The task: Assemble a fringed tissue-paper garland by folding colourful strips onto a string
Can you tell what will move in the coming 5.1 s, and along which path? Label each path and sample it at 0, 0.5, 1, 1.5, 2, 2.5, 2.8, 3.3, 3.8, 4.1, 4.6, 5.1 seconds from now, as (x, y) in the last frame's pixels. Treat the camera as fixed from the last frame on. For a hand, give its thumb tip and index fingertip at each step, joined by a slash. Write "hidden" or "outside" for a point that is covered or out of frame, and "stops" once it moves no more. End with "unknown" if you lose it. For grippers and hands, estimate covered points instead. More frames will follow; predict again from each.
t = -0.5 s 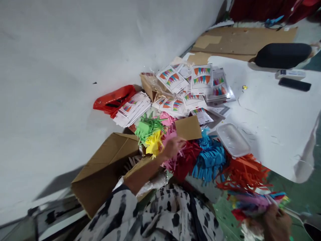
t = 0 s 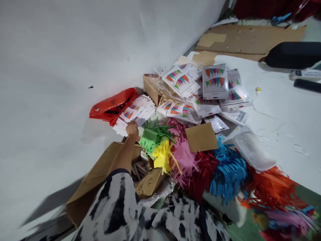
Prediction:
white packaging sleeve with garland picture: (129, 113) (130, 109) (221, 159) (289, 224) (283, 229) (277, 225) (281, 225) (286, 230) (270, 220) (269, 219) (280, 226) (280, 226)
left hand: (141, 126)/(138, 123) (130, 118)/(129, 121) (200, 183)/(208, 177) (238, 174)/(232, 166) (236, 179)/(237, 178) (243, 183)/(239, 178) (245, 189)/(240, 183) (239, 187)/(241, 183) (239, 187)/(244, 182) (238, 187)/(241, 184) (246, 188)/(244, 186) (248, 183)/(245, 182)

